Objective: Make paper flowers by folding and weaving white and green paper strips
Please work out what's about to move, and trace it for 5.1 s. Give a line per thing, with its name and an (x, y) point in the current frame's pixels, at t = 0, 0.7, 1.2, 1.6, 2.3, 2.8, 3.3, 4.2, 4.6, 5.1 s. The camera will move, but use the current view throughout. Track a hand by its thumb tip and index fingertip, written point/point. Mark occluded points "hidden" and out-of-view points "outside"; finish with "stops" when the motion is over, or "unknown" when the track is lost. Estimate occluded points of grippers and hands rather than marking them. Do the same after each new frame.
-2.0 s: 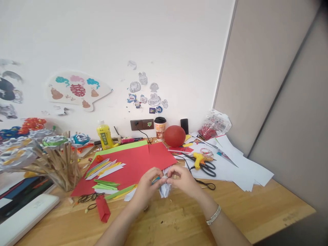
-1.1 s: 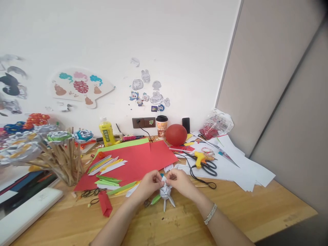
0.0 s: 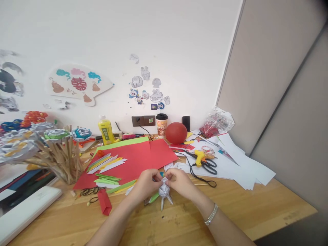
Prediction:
white and green woven paper flower: (164, 190) (165, 187) (164, 185) (164, 187) (165, 185) (164, 187) (164, 188) (162, 183) stops
left hand: (161, 182)/(162, 183) (164, 177)/(162, 185) (164, 172)/(160, 177) (165, 175)/(162, 179) (163, 179)/(164, 183) (163, 178)/(162, 183) (163, 180)/(160, 186) (164, 173)/(159, 173) (163, 171)/(157, 173) (161, 172)/(156, 174)
right hand: (167, 183)/(164, 180) (168, 179)/(164, 178) (165, 178)/(162, 179) (166, 180)/(159, 178) (166, 176)/(163, 177) (166, 178)/(163, 177) (166, 178)/(163, 182) (164, 176)/(158, 176) (163, 179)/(158, 182) (162, 181)/(156, 179)

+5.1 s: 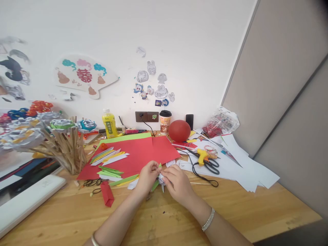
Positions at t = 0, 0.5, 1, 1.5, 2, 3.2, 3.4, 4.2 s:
white and green woven paper flower: (161, 179) (162, 179) (161, 182) (160, 184) (161, 173) (167, 170) (168, 170) (166, 174)
left hand: (163, 168)/(159, 170) (166, 169)/(161, 170) (166, 166)/(164, 172) (161, 165)/(158, 163) (160, 161)/(161, 164) (162, 167)/(165, 163) (162, 167)/(167, 164) (161, 166)/(164, 162)
right hand: (165, 177)/(159, 174) (174, 169)/(168, 176) (166, 173)/(165, 173) (163, 176)/(165, 175) (167, 169)/(170, 169) (175, 165)/(172, 163) (176, 165)/(172, 164) (169, 168)/(170, 169)

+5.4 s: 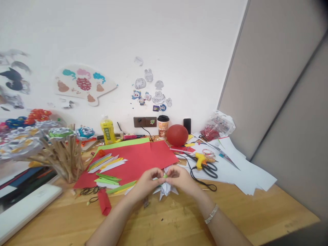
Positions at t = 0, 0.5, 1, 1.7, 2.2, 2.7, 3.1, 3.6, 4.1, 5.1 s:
white and green woven paper flower: (166, 187) (164, 191) (161, 184) (160, 185) (160, 186) (160, 188) (159, 189) (163, 191) (164, 190) (165, 179)
left hand: (166, 179)/(163, 180) (167, 181)/(162, 182) (161, 171)/(159, 174) (161, 172)/(159, 175) (161, 172)/(159, 176) (162, 173)/(160, 178) (162, 173)/(159, 177) (163, 174)/(161, 177) (166, 181)/(163, 181) (165, 177)/(165, 177)
right hand: (165, 181)/(168, 176) (164, 183)/(167, 179) (162, 188)/(161, 180) (162, 186)/(159, 182) (161, 190)/(157, 181) (159, 194)/(157, 186) (161, 191)/(158, 187) (164, 180)/(165, 179) (165, 178)/(168, 178) (167, 178)/(167, 179)

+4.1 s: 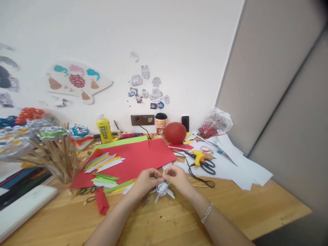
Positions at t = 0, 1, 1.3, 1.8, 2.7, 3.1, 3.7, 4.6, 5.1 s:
white and green woven paper flower: (162, 188) (163, 177) (164, 182) (163, 192) (162, 190) (164, 189) (159, 184) (156, 184) (156, 182)
left hand: (164, 179)/(161, 179) (163, 175)/(163, 175) (165, 177)/(163, 177) (165, 183)/(162, 183) (162, 182)/(161, 182) (163, 181)/(161, 182) (160, 170)/(157, 176) (159, 170)/(157, 176) (158, 168)/(156, 174)
right hand: (163, 176)/(166, 175) (165, 176)/(165, 177) (165, 175)/(166, 175) (163, 181)/(165, 180) (164, 182)/(162, 178) (165, 181)/(164, 180) (163, 180)/(159, 179) (160, 183)/(156, 183) (159, 184)/(155, 175)

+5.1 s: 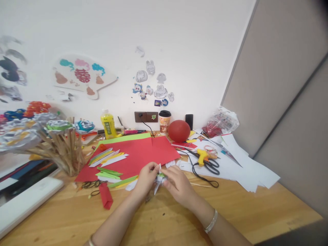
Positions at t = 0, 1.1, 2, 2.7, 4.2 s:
white and green woven paper flower: (159, 179) (160, 176) (159, 177) (159, 177) (166, 182)
left hand: (162, 165)/(159, 171) (160, 163)/(157, 170) (161, 165)/(157, 173) (160, 163)/(156, 172) (167, 170)/(166, 169)
right hand: (163, 181)/(158, 172) (160, 178)/(158, 163) (157, 182)/(158, 170) (160, 179)/(159, 172) (166, 170)/(167, 169)

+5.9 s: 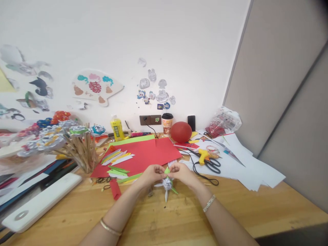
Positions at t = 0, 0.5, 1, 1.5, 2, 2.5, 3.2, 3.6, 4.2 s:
white and green woven paper flower: (168, 183) (166, 185) (165, 183) (166, 183) (164, 182) (165, 181) (163, 179) stops
left hand: (169, 175)/(164, 172) (168, 176)/(164, 175) (166, 176)/(165, 174) (164, 172)/(164, 172) (168, 168)/(163, 171) (167, 167)/(163, 171) (162, 165)/(160, 170) (160, 164)/(159, 169) (159, 163)/(158, 168)
right hand: (167, 175)/(169, 172) (167, 177)/(168, 175) (168, 177)/(168, 174) (167, 175)/(166, 172) (167, 176)/(164, 172) (167, 173)/(165, 175) (169, 176)/(161, 176) (164, 177)/(158, 174) (165, 177)/(157, 170)

